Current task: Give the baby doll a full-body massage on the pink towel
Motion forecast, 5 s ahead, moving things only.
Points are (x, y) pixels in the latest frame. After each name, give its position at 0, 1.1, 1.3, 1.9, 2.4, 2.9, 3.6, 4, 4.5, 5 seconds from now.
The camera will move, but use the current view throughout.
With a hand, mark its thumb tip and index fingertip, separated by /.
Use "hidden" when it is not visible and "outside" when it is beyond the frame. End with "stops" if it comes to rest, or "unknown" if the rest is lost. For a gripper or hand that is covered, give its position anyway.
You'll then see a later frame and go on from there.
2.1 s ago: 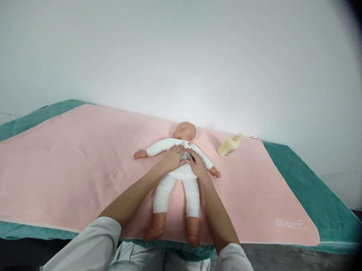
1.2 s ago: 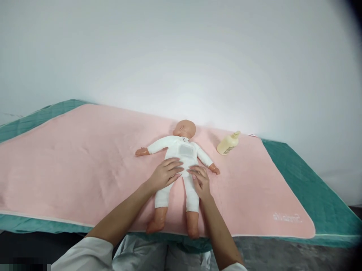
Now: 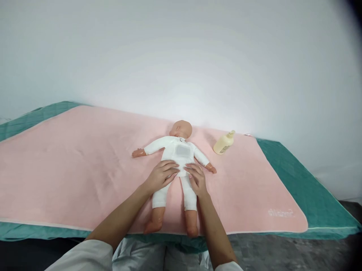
left hand: (175, 173)/(180, 172) (175, 172)/(181, 163) (177, 172)/(181, 162) (178, 172)/(181, 162) (182, 168)/(183, 156) (182, 168)/(182, 156) (183, 163)/(183, 153) (183, 163)/(184, 153) (183, 155)/(184, 148) (182, 155)/(184, 147)
right hand: (190, 175)/(184, 169) (188, 174)/(184, 165) (187, 174)/(183, 164) (187, 170)/(183, 163) (186, 164)/(181, 157) (186, 164)/(181, 157) (187, 159)/(182, 153) (187, 159)/(183, 153) (186, 152)/(181, 148) (187, 152)/(182, 148)

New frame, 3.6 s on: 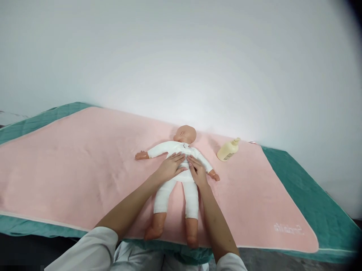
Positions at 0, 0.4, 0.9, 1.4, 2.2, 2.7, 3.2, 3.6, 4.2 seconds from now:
left hand: (186, 169)/(187, 158) (186, 169)/(187, 158) (187, 160)/(187, 152) (185, 160)/(188, 152) (184, 157)/(186, 150) (184, 157)/(186, 149) (185, 156)/(187, 147) (184, 156)/(187, 148) (175, 184)/(183, 176)
right hand: (190, 164)/(186, 158) (190, 164)/(186, 158) (189, 158)/(185, 152) (190, 157)/(186, 152) (187, 157)/(184, 150) (186, 158)/(186, 149) (186, 157)/(185, 148) (188, 156)/(187, 148) (192, 188)/(188, 177)

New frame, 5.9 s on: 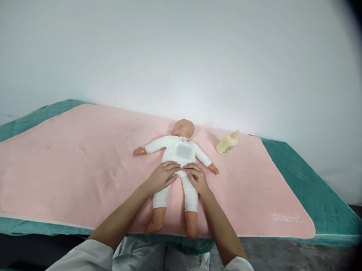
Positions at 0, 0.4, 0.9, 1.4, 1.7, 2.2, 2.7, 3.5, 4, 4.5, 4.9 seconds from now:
left hand: (178, 175)/(183, 169) (175, 172)/(182, 166) (180, 172)/(183, 166) (180, 169)/(182, 165) (179, 168)/(184, 163) (180, 166)/(184, 162) (178, 162)/(184, 156) (180, 160)/(185, 154) (182, 159)/(185, 152) (179, 151)/(183, 147) (183, 153)/(185, 147)
right hand: (188, 172)/(182, 169) (191, 169)/(185, 167) (189, 165)/(183, 166) (191, 164)/(184, 165) (191, 163)/(184, 160) (190, 162)/(184, 161) (191, 162)/(185, 156) (192, 159)/(187, 152) (189, 158)/(186, 150) (191, 156)/(188, 148) (188, 153)/(184, 146)

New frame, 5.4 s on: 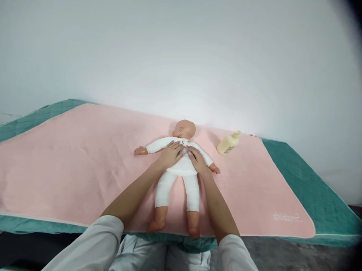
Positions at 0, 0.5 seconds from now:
left hand: (185, 152)/(186, 148) (166, 145)/(171, 150)

